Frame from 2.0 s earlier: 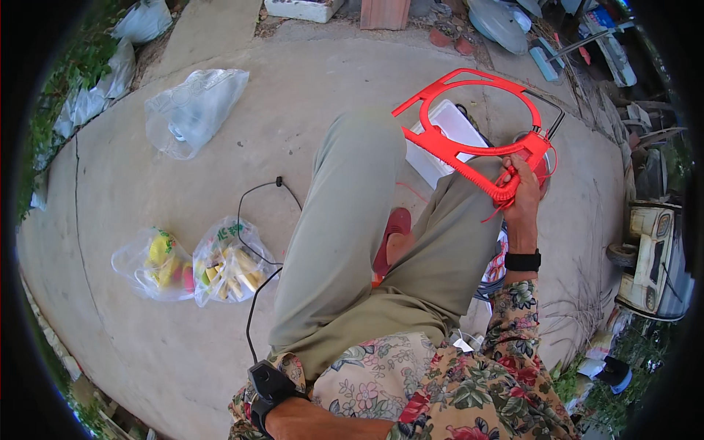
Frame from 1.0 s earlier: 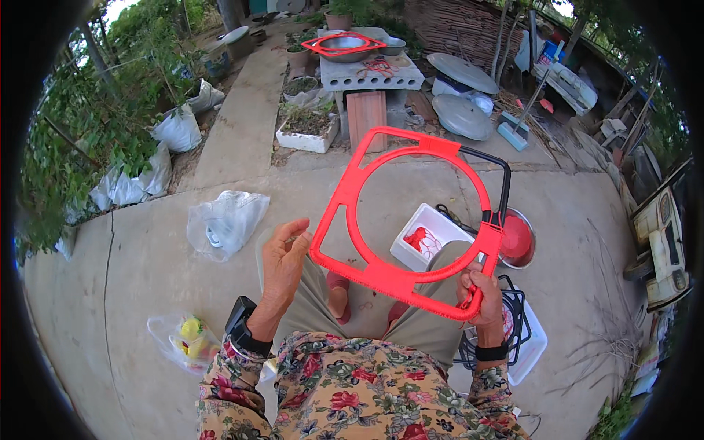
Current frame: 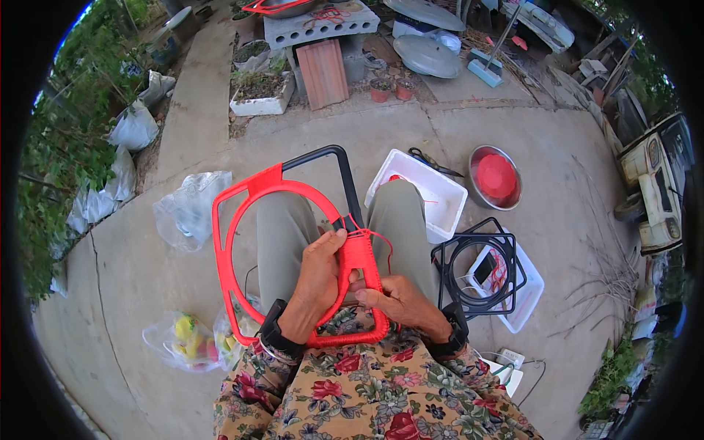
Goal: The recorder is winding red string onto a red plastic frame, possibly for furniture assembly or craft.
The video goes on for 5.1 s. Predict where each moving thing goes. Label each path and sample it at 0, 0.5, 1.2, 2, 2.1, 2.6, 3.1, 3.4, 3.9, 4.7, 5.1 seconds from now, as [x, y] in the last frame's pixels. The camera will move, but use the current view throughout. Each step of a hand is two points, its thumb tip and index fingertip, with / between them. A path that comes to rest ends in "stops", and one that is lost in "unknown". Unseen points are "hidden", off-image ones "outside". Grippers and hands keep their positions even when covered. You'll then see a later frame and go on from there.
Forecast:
red and black plastic frame: [295, 251] [304, 250] [326, 247] [339, 242] [337, 242] [333, 241] [326, 243] [325, 246] stops
bundle of red string: [432, 265] [419, 269] [434, 247] [440, 263] [443, 259] [436, 275] [423, 262] [414, 249] [410, 264] [402, 256] [403, 262]
left hand: [340, 231]/[352, 235] [350, 248]/[355, 245] [384, 252]/[381, 243] [404, 242]/[402, 238] [402, 241]/[400, 238] [398, 241]/[398, 238] [393, 248]/[392, 244] [393, 251]/[393, 246] [389, 253]/[387, 246] [380, 258]/[385, 249] [382, 242]/[382, 238]
right hand: [363, 295]/[355, 291] [403, 241]/[394, 237] [414, 244]/[412, 248] [434, 227]/[423, 233] [444, 229]/[432, 229] [446, 265]/[446, 241] [417, 260]/[418, 240] [413, 252]/[409, 229] [427, 258]/[432, 239] [401, 260]/[409, 249] [404, 243]/[410, 233]

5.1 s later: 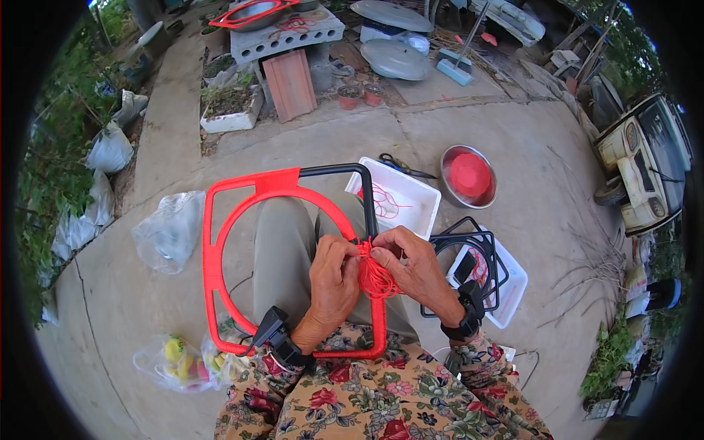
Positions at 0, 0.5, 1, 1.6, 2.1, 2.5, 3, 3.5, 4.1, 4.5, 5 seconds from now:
red and black plastic frame: [294, 263] [290, 265] [289, 264] [288, 265] [288, 264] [287, 263] [274, 271] [270, 290] [270, 285] stops
bundle of red string: [377, 275] [381, 278] [381, 277] [380, 279] [386, 227] [466, 213] [436, 242] [343, 289] [342, 263] [365, 266] [355, 283]
left hand: [355, 255]/[355, 252] [360, 260]/[360, 252] [361, 261]/[363, 256] [358, 269]/[358, 264] [357, 267]/[359, 250] [353, 263]/[346, 250] [296, 262]/[310, 258] [272, 285]/[290, 282] [277, 290]/[287, 275] [290, 293]/[294, 288] [299, 294]/[313, 291]
right hand: [377, 255]/[383, 245] [370, 251]/[370, 248] [389, 235]/[386, 238] [371, 253]/[378, 252] [414, 208]/[412, 210] [486, 193]/[477, 190] [442, 210]/[427, 211] [323, 277]/[324, 276] [314, 270]/[315, 261] [362, 233]/[352, 247] [352, 246]/[349, 273]

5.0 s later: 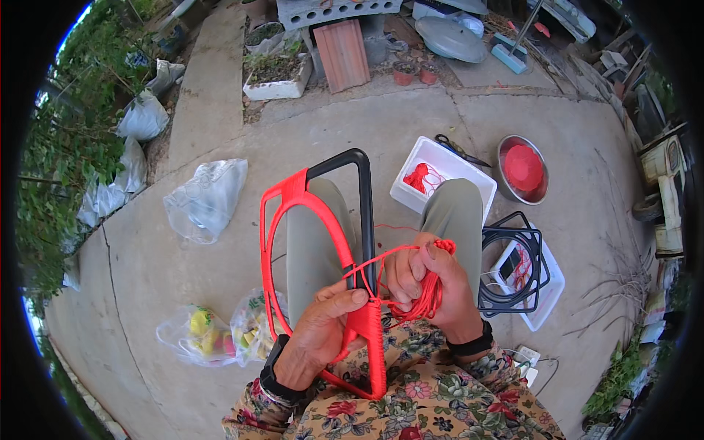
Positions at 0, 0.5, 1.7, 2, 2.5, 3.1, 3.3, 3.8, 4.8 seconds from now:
red and black plastic frame: [322, 273] [318, 269] [313, 275] [314, 278] [306, 280] [306, 279] [310, 275] [308, 277] [305, 279]
bundle of red string: [429, 286] [423, 293] [416, 272] [411, 269] [402, 268] [422, 280] [427, 275] [399, 254] [402, 257]
left hand: [360, 291]/[373, 286] [361, 296]/[371, 286] [356, 316]/[371, 294] [361, 305]/[372, 295] [341, 320]/[362, 312] [351, 302]/[366, 295] [358, 288]/[376, 287] [374, 280]/[382, 274] [367, 282]/[376, 275]
right hand: [430, 243]/[422, 273] [416, 259]/[415, 288] [405, 235]/[402, 267] [399, 227]/[402, 259] [381, 227]/[387, 261] [404, 249]/[397, 273] [403, 252]/[394, 265] [380, 264]/[406, 260] [371, 258]/[394, 263]

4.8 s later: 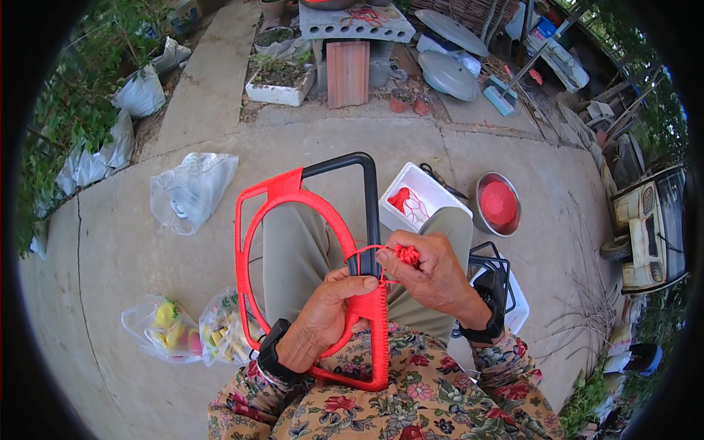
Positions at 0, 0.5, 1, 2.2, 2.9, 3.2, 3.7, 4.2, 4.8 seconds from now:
bundle of red string: [407, 256] [407, 254] [416, 281] [405, 281] [418, 279] [437, 284] [436, 297] [439, 289] [418, 273]
left hand: [372, 277]/[378, 273] [365, 286]/[378, 275] [365, 290]/[378, 287] [362, 286]/[377, 283] [367, 287]/[377, 284] [369, 288]/[379, 287] [369, 291]/[378, 292] [379, 283]/[382, 284] [360, 274]/[375, 270]
right hand: [381, 254]/[398, 262] [381, 254]/[387, 271] [387, 267]/[383, 279] [385, 263]/[381, 273] [398, 260]/[391, 272] [429, 258]/[416, 269] [420, 286]/[411, 293] [417, 285]/[407, 287] [386, 278]/[375, 264]

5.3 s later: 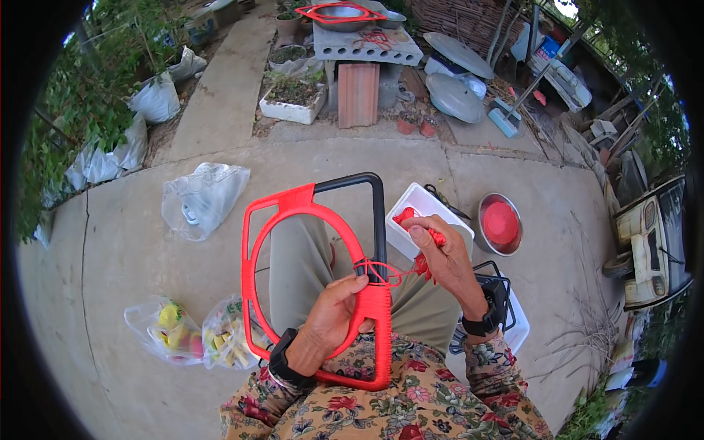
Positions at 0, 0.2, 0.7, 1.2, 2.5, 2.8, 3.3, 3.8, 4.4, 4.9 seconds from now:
red and black plastic frame: [317, 279] [317, 280] [313, 279] [316, 279] [298, 270] [329, 277] [329, 275] [329, 275] [325, 275] [320, 278]
bundle of red string: [427, 249] [395, 231] [337, 246] [328, 256] [288, 270] [340, 250] [423, 298] [419, 294] [422, 289] [418, 269]
left hand: [362, 277]/[376, 269] [362, 279]/[380, 275] [317, 272]/[331, 278] [309, 276]/[322, 278] [314, 309]/[319, 289] [343, 291]/[342, 298] [355, 286]/[358, 291] [360, 286]/[360, 287] [358, 277]/[365, 281] [363, 273]/[372, 277]
right hand: [414, 232]/[411, 231] [374, 227]/[371, 231] [343, 262]/[334, 244] [333, 273]/[328, 258] [307, 296]/[296, 267] [344, 267]/[339, 257] [405, 297]/[399, 289] [397, 295]/[395, 287] [414, 284]/[413, 276] [417, 277]/[416, 260]

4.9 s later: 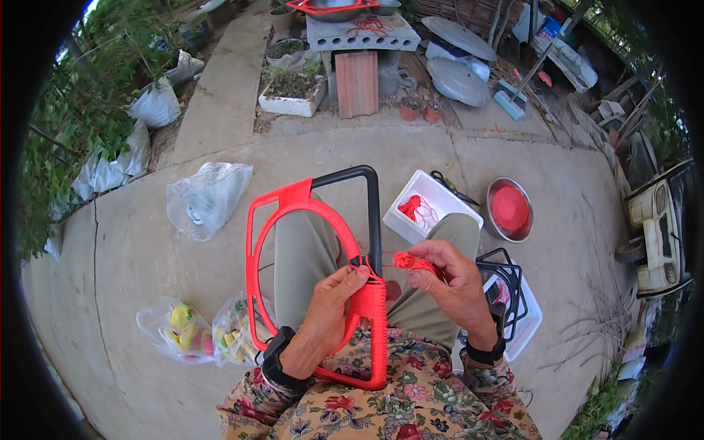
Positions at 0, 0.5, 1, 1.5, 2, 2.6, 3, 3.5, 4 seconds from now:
bundle of red string: [415, 264] [413, 259] [403, 252] [423, 230] [337, 256] [320, 262] [363, 211] [589, 209] [452, 267]
left hand: [359, 269]/[369, 272] [358, 263]/[371, 270] [352, 259]/[368, 266] [339, 267]/[346, 256] [339, 262]/[345, 258] [325, 266]/[332, 259] [320, 266]/[318, 249] [346, 271]/[354, 266] [368, 266]/[380, 270]
right hand: [413, 273]/[413, 254] [410, 267]/[410, 252] [401, 262]/[401, 245] [423, 223]/[419, 219] [355, 261]/[344, 251] [331, 270]/[328, 251] [397, 162]/[376, 165] [606, 182]/[597, 166] [436, 263]/[432, 253]

